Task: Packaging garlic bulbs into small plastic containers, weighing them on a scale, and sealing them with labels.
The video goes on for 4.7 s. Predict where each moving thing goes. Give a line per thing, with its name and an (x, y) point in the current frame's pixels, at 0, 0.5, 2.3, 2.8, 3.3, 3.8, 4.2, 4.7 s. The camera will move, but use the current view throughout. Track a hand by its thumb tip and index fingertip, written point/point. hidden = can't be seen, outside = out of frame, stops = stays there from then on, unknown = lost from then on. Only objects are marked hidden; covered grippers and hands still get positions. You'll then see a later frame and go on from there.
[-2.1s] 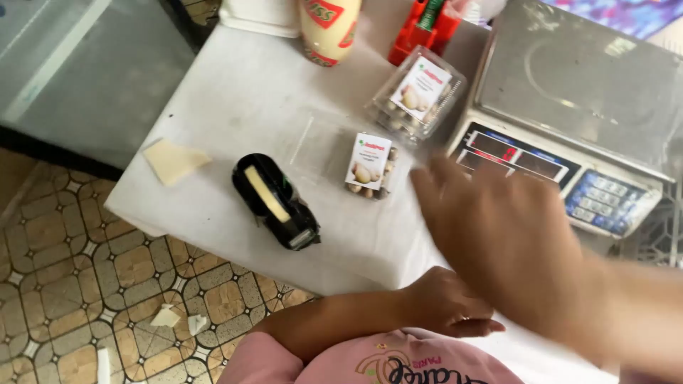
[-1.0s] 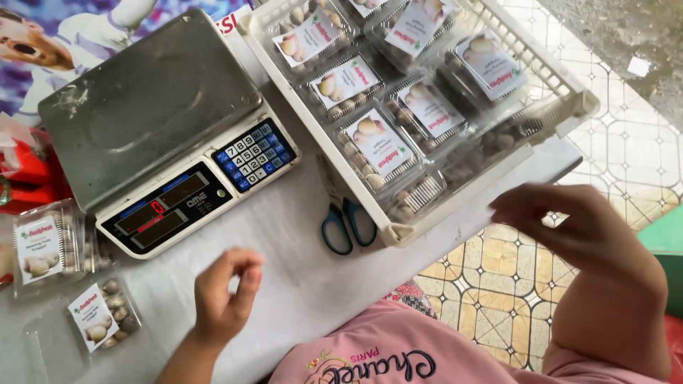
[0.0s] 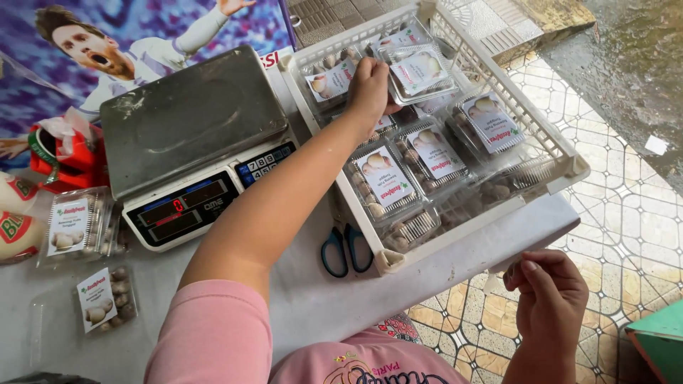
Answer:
closed clear plastic garlic container with label: (418, 73) (265, 195) hidden hidden hidden hidden hidden hidden
left hand: (383, 63)/(388, 72) (223, 168)/(223, 178) (162, 293)/(157, 279) (147, 297)/(151, 289) (135, 306)/(154, 301) (146, 304)/(160, 303) (180, 324)/(183, 329) (170, 354)/(169, 358)
right hand: (527, 262)/(525, 260) (483, 347)/(479, 343) unknown

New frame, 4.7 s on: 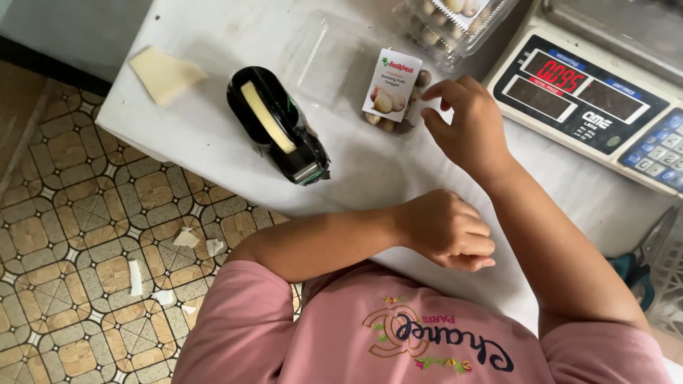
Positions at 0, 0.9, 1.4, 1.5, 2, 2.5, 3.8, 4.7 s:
white garlic label card: (392, 84) (407, 77) (398, 63) (399, 65) (413, 53) (428, 88) (414, 78) (414, 78)
left hand: (490, 256)/(464, 246) (492, 257)/(468, 247) (497, 256)/(474, 245) (497, 256)/(474, 245) (503, 254)/(471, 245) (507, 253)/(473, 246) (496, 248)/(465, 241) outside
right hand: (430, 111)/(429, 101) (419, 109)/(411, 105) (384, 108)/(388, 97) (392, 102)/(397, 101) (402, 102)/(400, 101) (398, 95)/(397, 96) (388, 102)/(400, 88) outside

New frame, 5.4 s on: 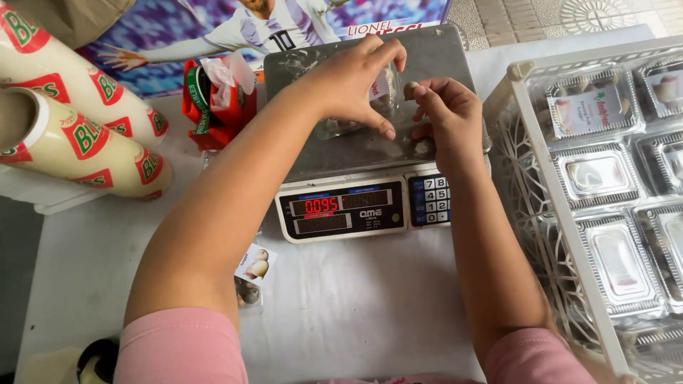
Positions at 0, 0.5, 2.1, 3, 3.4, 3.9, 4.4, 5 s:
closed clear plastic garlic container with label: (365, 101) (361, 101) (256, 256) (331, 148) (346, 127) (329, 202) (368, 314) (370, 298)
small garlic bulb: (411, 91) (393, 101) hidden hidden hidden hidden hidden hidden
left hand: (387, 144)/(394, 74) (389, 138)/(394, 74) (227, 301)/(208, 278) outside outside unknown
right hand: (417, 87)/(416, 93) (398, 102)/(397, 87) (505, 171)/(496, 161) (418, 117)/(419, 107) (393, 89)/(396, 86) (374, 179)/(380, 172) (397, 316)/(412, 287) outside/(165, 377)

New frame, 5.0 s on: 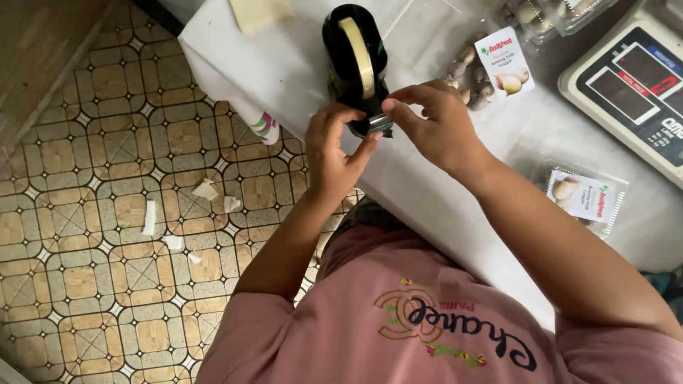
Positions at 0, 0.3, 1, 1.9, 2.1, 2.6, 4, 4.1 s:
strip of clear tape: hidden hidden (387, 159) (397, 160) (421, 165) (446, 179) (645, 238) (641, 232)
left hand: (382, 132)/(359, 116) (381, 127)/(363, 124) (367, 127)/(351, 124) (396, 131)/(395, 130) (411, 145)/(408, 141) (437, 163)/(436, 151) (668, 206)/(676, 202) (661, 198)/(669, 197)
right hand: (387, 101)/(390, 98) (382, 103)/(380, 107) (401, 172)/(400, 178) (411, 179)/(409, 174) (437, 183)/(435, 175) (455, 201)/(454, 195) (632, 264)/(669, 251) (628, 257)/(655, 247)

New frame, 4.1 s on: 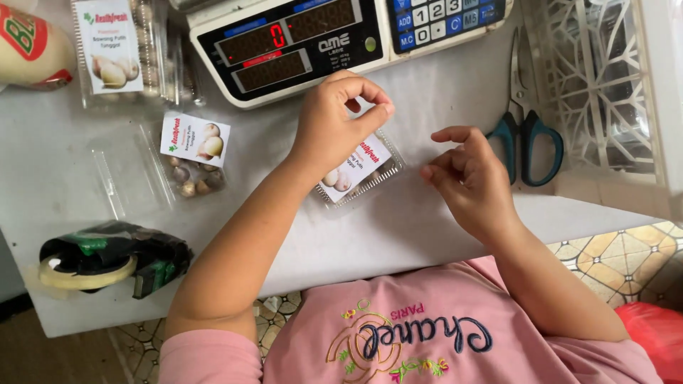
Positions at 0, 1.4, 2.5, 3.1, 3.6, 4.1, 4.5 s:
closed clear plastic garlic container with label: (355, 169) (355, 169) (355, 169) (355, 216) (361, 226) (352, 225) (349, 226)
strip of clear tape: (408, 145) (393, 189) (388, 186) (385, 183) (369, 180) (355, 178) (344, 179)
left hand: (386, 108)/(387, 104) (373, 160)/(374, 159) (369, 160)/(370, 160) (360, 159)/(363, 156) (340, 171)/(343, 170) (326, 173)/(331, 167) (320, 173)/(313, 151)
right hand: (427, 167)/(436, 138) (407, 213)/(420, 205) (410, 209)/(420, 211) (410, 200)/(418, 194) (405, 188)/(398, 188) (415, 165)/(404, 161) (366, 176)/(353, 169)

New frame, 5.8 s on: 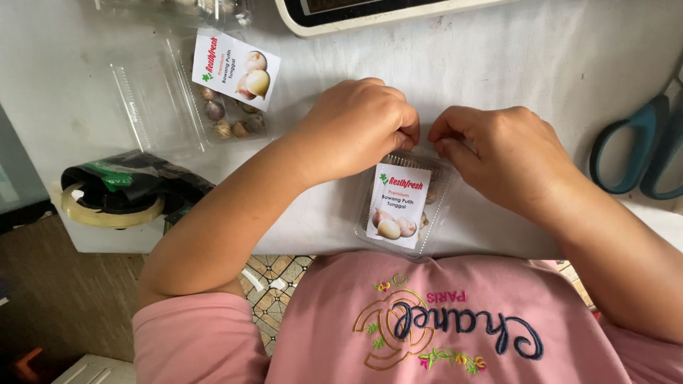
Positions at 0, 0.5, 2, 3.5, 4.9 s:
closed clear plastic garlic container with label: (404, 203) (401, 208) (390, 206) (361, 219) (356, 200)
scissors with teal and black handles: (651, 126) (651, 126) (581, 192) (486, 213) (583, 143)
left hand: (401, 140)/(404, 147) (404, 150)/(385, 150) (423, 150)/(417, 157) (387, 157)/(385, 167) (326, 190)/(301, 147)
right hand: (451, 143)/(436, 142) (436, 154)/(438, 159) (600, 241)/(588, 187) (502, 245)/(483, 205) (571, 186)/(579, 145)

